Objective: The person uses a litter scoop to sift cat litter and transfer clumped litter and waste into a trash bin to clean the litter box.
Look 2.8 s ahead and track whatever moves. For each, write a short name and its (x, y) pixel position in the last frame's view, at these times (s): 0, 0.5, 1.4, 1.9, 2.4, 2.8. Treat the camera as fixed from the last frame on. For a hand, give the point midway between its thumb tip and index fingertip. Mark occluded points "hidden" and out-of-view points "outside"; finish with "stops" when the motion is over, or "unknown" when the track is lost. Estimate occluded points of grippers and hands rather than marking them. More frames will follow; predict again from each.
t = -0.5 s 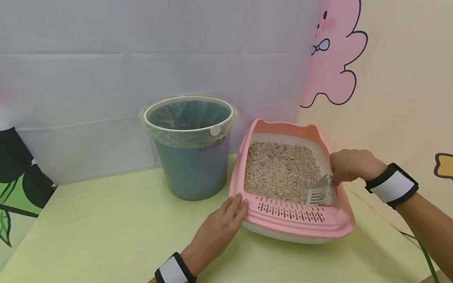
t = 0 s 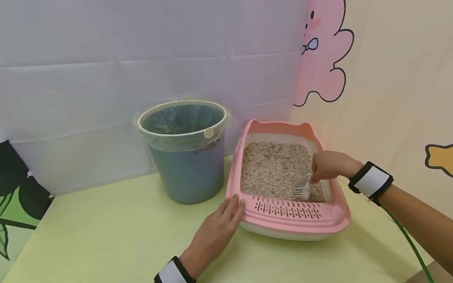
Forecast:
white slotted litter scoop: (304, 187) (288, 181) (260, 159) (274, 153) (274, 126) (277, 107)
right hand: (309, 179) (293, 174) (264, 159) (285, 155) (284, 137) (282, 122)

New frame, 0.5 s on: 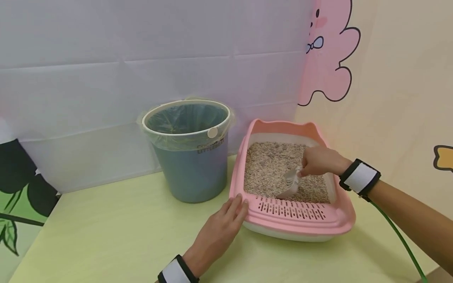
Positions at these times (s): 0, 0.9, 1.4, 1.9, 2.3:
white slotted litter scoop: (292, 182) (264, 159) (278, 153) (278, 125) (281, 107)
right hand: (297, 174) (267, 159) (289, 155) (288, 137) (286, 122)

